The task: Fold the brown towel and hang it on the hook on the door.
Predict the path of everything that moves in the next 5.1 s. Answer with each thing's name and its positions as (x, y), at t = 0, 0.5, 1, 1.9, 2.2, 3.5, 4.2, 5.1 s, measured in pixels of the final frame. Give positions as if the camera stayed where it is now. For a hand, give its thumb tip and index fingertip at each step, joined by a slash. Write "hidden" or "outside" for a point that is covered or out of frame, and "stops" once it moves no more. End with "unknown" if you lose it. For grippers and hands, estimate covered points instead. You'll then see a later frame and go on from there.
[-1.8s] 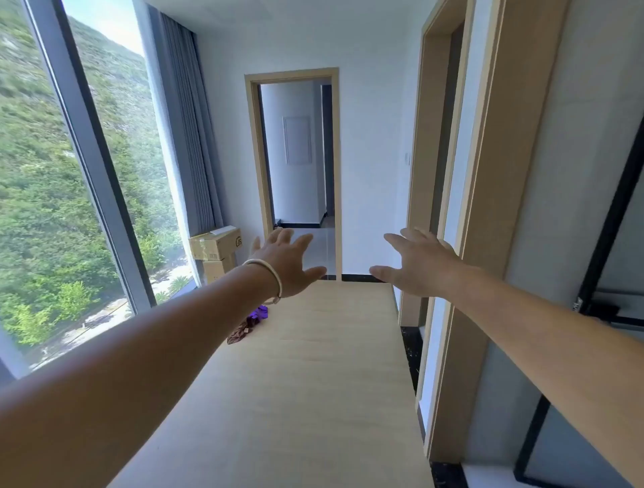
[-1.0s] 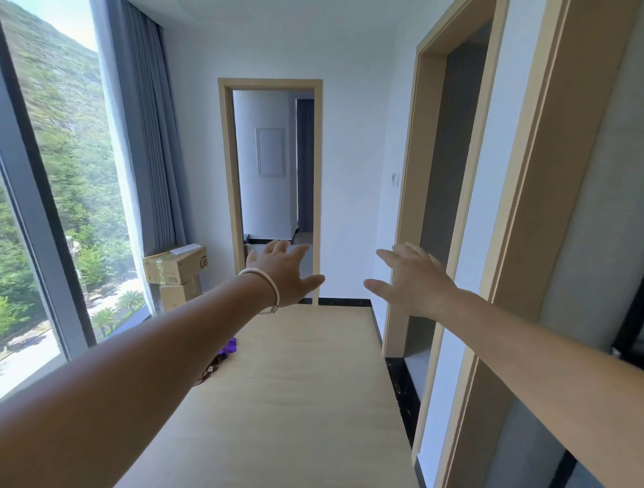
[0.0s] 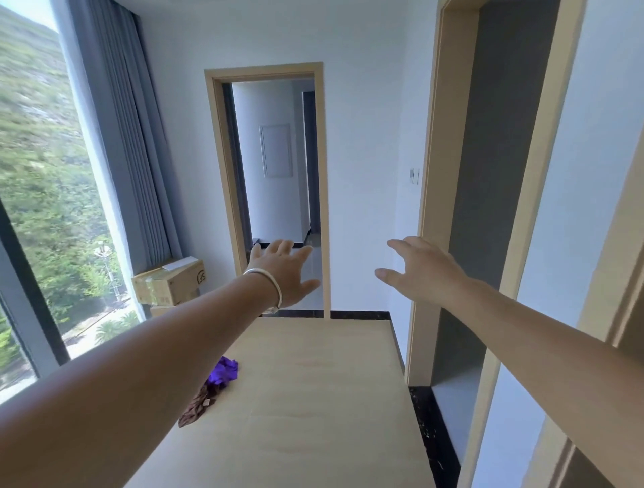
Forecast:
left hand: (320, 279)/(311, 243) (337, 254)/(330, 230) (326, 228)/(320, 210) (340, 223)/(332, 210) (330, 220)/(321, 209) (230, 255)/(215, 256) (219, 306)/(206, 310) (195, 361)/(188, 356)
right hand: (377, 267)/(390, 238) (374, 247)/(384, 229) (344, 224)/(354, 211) (352, 223)/(355, 217) (342, 221)/(343, 214) (245, 253)/(237, 249) (224, 297)/(214, 297) (200, 361)/(204, 360)

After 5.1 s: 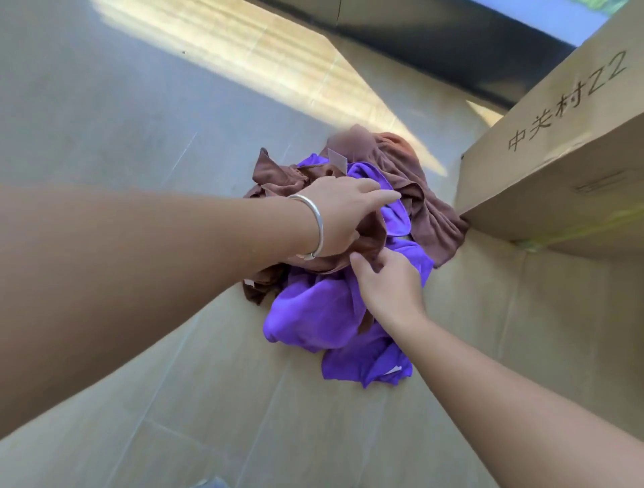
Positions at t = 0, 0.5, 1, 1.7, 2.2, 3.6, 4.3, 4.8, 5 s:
brown towel: (337, 226) (320, 219) hidden hidden hidden hidden outside outside outside
left hand: (356, 227)/(391, 195) (340, 141)/(330, 144) unknown
right hand: (357, 252)/(362, 270) (377, 221)/(371, 214) unknown

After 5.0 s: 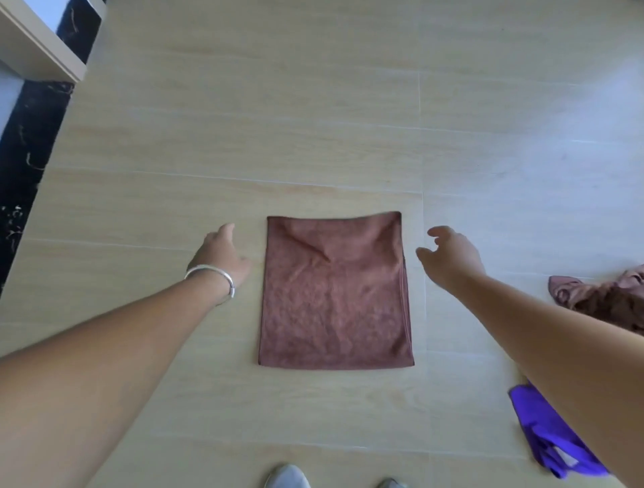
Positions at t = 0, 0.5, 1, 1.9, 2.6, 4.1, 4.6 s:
brown towel: (336, 292) (336, 292) (336, 291) (374, 340) hidden hidden hidden
left hand: (242, 259)/(230, 226) (283, 371)/(284, 335) (276, 365)/(286, 337) (225, 304)/(266, 263) unknown
right hand: (422, 248)/(430, 231) (383, 376)/(379, 332) (391, 364)/(382, 335) (513, 322)/(496, 324) unknown

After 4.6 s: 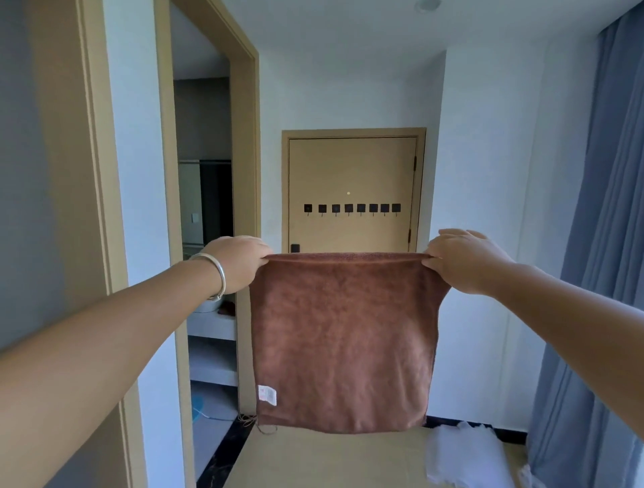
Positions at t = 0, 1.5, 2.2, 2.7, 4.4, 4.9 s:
brown towel: (345, 342) (319, 244) (309, 236) (318, 227) (303, 217) (308, 219)
left hand: (262, 253)/(259, 270) (287, 225)/(286, 232) (283, 223)/(282, 228) (291, 216)/(291, 220) unknown
right hand: (425, 254)/(437, 271) (354, 224)/(358, 232) (338, 222)/(341, 228) (341, 215)/(344, 220) (315, 215)/(309, 211) (314, 215)/(312, 213)

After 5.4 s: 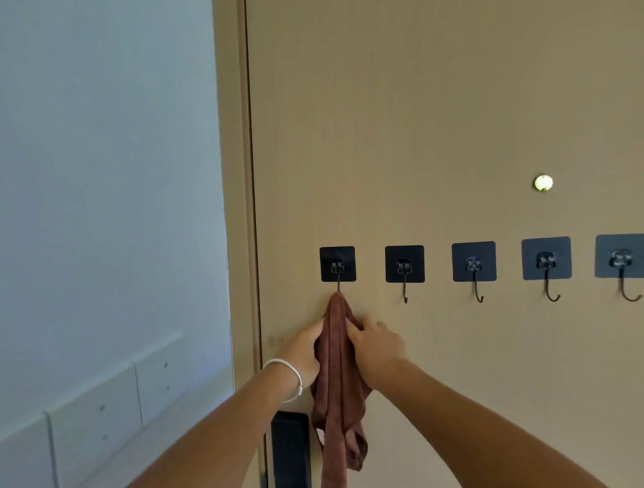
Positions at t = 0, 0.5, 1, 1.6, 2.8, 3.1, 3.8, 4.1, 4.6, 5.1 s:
brown towel: (338, 387) (343, 375) (343, 375) hidden hidden hidden hidden hidden hidden hidden
left hand: (319, 349)/(343, 319) (372, 289)/(385, 266) outside unknown
right hand: (356, 358)/(342, 315) (464, 321)/(453, 311) outside unknown

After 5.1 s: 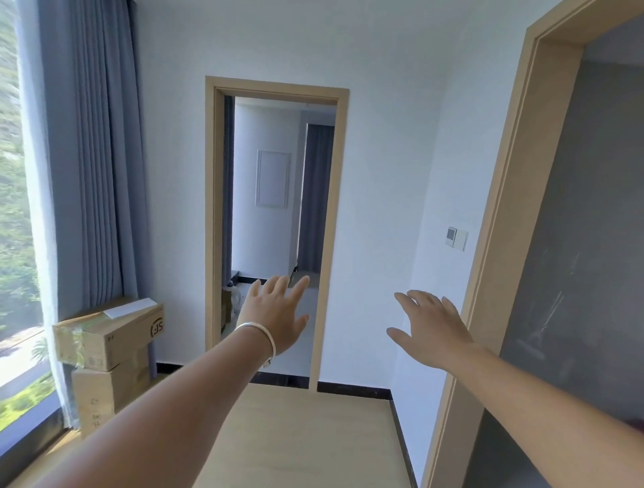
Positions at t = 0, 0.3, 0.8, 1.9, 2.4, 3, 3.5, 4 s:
left hand: (310, 311)/(305, 273) (326, 288)/(322, 258) (350, 272)/(348, 249) (302, 238)/(298, 226) (253, 241)/(246, 228) (200, 270)/(187, 258) (136, 324)/(117, 320) (124, 409)/(102, 415)
right hand: (390, 323)/(397, 290) (392, 295)/(399, 270) (401, 274)/(404, 257) (336, 239)/(337, 230) (282, 237)/(279, 228) (228, 256)/(220, 248) (162, 300)/(149, 296) (142, 379)/(127, 381)

